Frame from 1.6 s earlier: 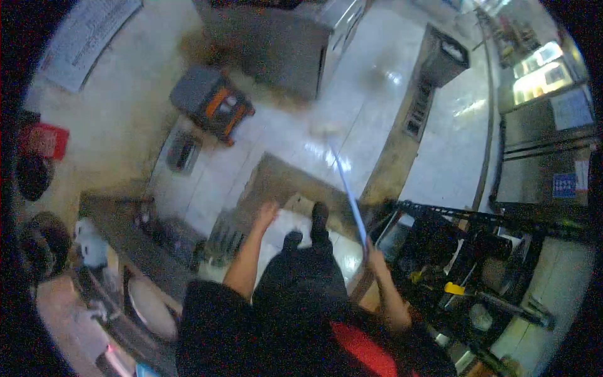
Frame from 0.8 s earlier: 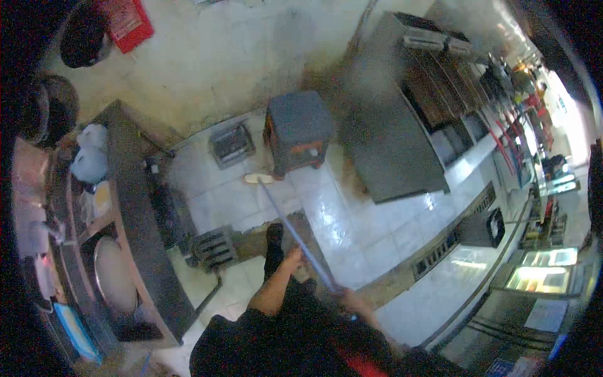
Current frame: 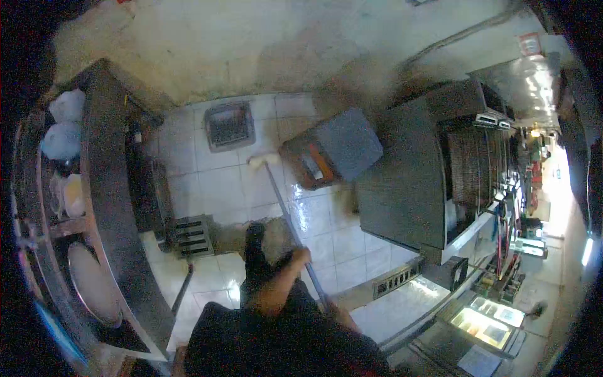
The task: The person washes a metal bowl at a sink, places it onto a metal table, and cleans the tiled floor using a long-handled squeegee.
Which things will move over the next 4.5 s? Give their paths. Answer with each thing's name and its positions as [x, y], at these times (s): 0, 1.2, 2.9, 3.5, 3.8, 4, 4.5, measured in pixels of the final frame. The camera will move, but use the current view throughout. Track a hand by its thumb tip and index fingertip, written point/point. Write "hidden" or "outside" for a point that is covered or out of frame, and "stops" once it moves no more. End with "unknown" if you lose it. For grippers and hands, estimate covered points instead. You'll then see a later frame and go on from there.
long-handled floor scrubber with blue pole: [293, 231] [257, 245] [182, 182] [283, 282] [337, 315] [310, 319] [392, 327]
left hand: [309, 248]/[310, 250] [273, 253]/[269, 252] [208, 198]/[204, 200] [298, 279]/[297, 276] [334, 298]/[330, 298] [300, 296]/[297, 297] [378, 317]/[374, 318]
right hand: [328, 312]/[328, 298] [317, 312]/[313, 296] [229, 234]/[230, 222] [338, 343]/[335, 336] [393, 357]/[385, 357] [373, 339]/[365, 342] [436, 362]/[431, 363]

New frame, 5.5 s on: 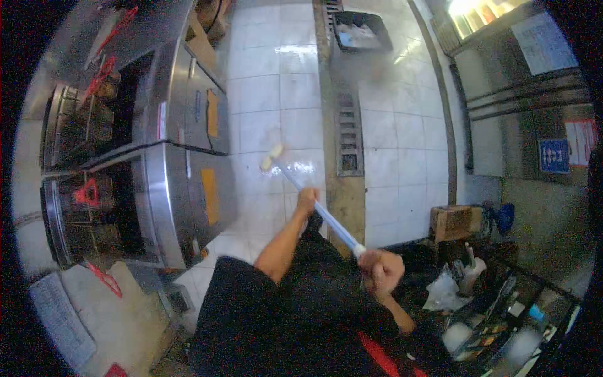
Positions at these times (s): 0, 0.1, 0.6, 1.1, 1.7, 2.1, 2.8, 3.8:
long-handled floor scrubber with blue pole: [316, 205] [313, 188] [281, 65] [274, 18] outside outside [325, 2] [333, 98]
left hand: [316, 191]/[314, 196] [311, 181]/[310, 186] [297, 86]/[293, 91] [280, 42]/[282, 49] [335, 23]/[335, 30] [330, 13]/[328, 15] [325, 34]/[323, 38] [336, 131]/[328, 135]
right hand: [374, 265]/[367, 262] [375, 253]/[370, 251] [286, 47]/[291, 56] outside outside outside outside [365, 62]/[347, 71]

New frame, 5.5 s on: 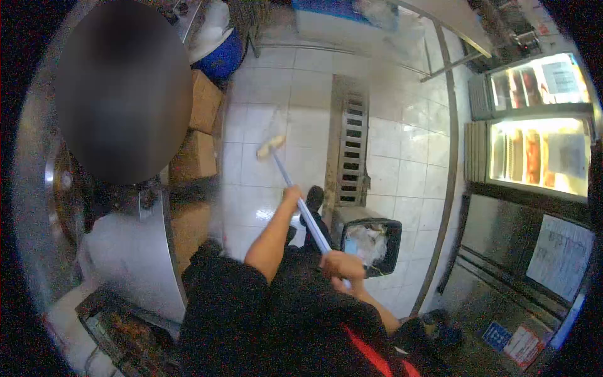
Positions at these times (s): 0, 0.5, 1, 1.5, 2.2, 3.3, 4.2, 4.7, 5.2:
long-handled floor scrubber with blue pole: [301, 205] [305, 154] [296, 49] [328, 34] [306, 64] [306, 65] [309, 78] [297, 62] [292, 62]
left hand: [300, 191]/[302, 196] [302, 164]/[300, 168] [295, 75]/[298, 78] [317, 52]/[319, 58] [310, 70]/[302, 64] [316, 75]/[313, 75] [324, 93]/[321, 92] [295, 56]/[294, 56] [296, 66]/[294, 65]
right hand: [331, 277]/[334, 276] [374, 132]/[374, 151] [356, 3]/[355, 18] [388, 22]/[384, 25] [349, 97]/[352, 99] [338, 113]/[338, 117] [345, 127]/[346, 132] [321, 95]/[323, 97] [321, 97]/[322, 99]

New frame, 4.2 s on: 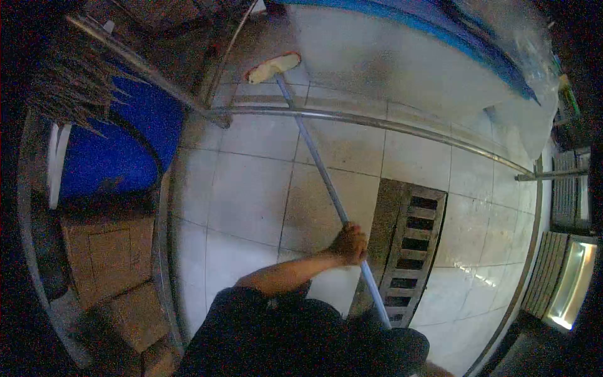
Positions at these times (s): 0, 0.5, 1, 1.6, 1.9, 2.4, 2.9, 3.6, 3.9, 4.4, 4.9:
long-handled floor scrubber with blue pole: [332, 193] [306, 158] [294, 155] [317, 139] [320, 161] [311, 174] [297, 173] [291, 151] [292, 148] [351, 178] [345, 190]
left hand: [361, 244]/[354, 241] [304, 137]/[300, 136] [305, 161]/[302, 158] [326, 138]/[321, 138] [326, 142]/[323, 150] [337, 202]/[332, 199] [306, 165]/[304, 166] [280, 130]/[274, 129] [279, 134]/[275, 133] [329, 159]/[322, 157] [369, 217]/[362, 213]
right hand: [387, 319]/[387, 323] [353, 258]/[358, 252] [350, 271]/[353, 265] [358, 254]/[357, 252] [362, 267]/[362, 270] [382, 298]/[381, 297] [391, 253]/[391, 244] [385, 226]/[382, 217] [384, 236]/[383, 225] [436, 275]/[432, 272] [407, 327]/[404, 329]

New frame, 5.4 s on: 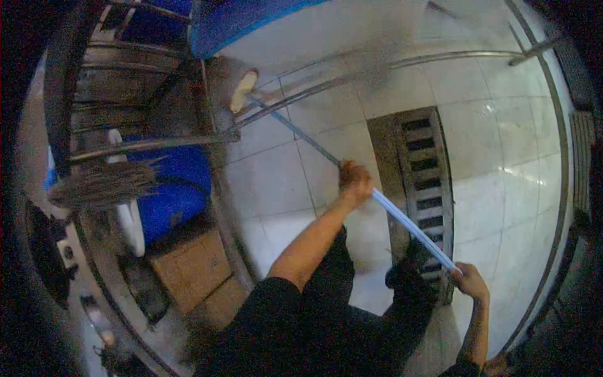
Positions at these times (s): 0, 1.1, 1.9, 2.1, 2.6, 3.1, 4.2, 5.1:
long-handled floor scrubber with blue pole: [341, 166] [573, 272] hidden hidden hidden hidden hidden hidden
left hand: [369, 178]/[364, 178] [496, 217]/[491, 212] [583, 238]/[581, 236] unknown

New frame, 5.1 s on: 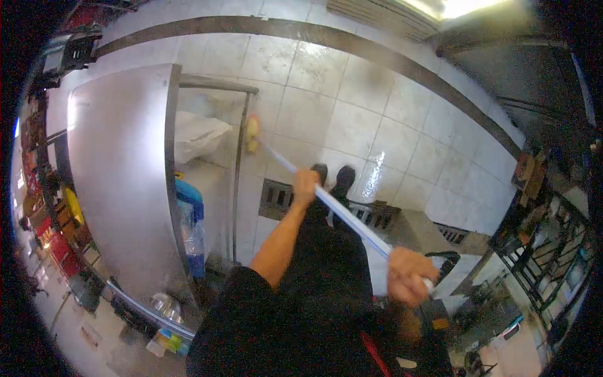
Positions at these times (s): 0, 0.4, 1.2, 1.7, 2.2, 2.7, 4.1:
long-handled floor scrubber with blue pole: [318, 192] [400, 162] [350, 36] outside outside outside [432, 129]
left hand: [317, 180]/[316, 182] [391, 156]/[384, 160] [344, 54]/[337, 61] [313, 15]/[308, 24] [346, 3]/[340, 8] [331, 6]/[325, 14] [402, 133]/[397, 131]
right hand: [417, 281]/[411, 277] [507, 274]/[501, 274] [486, 62]/[481, 70] outside unknown

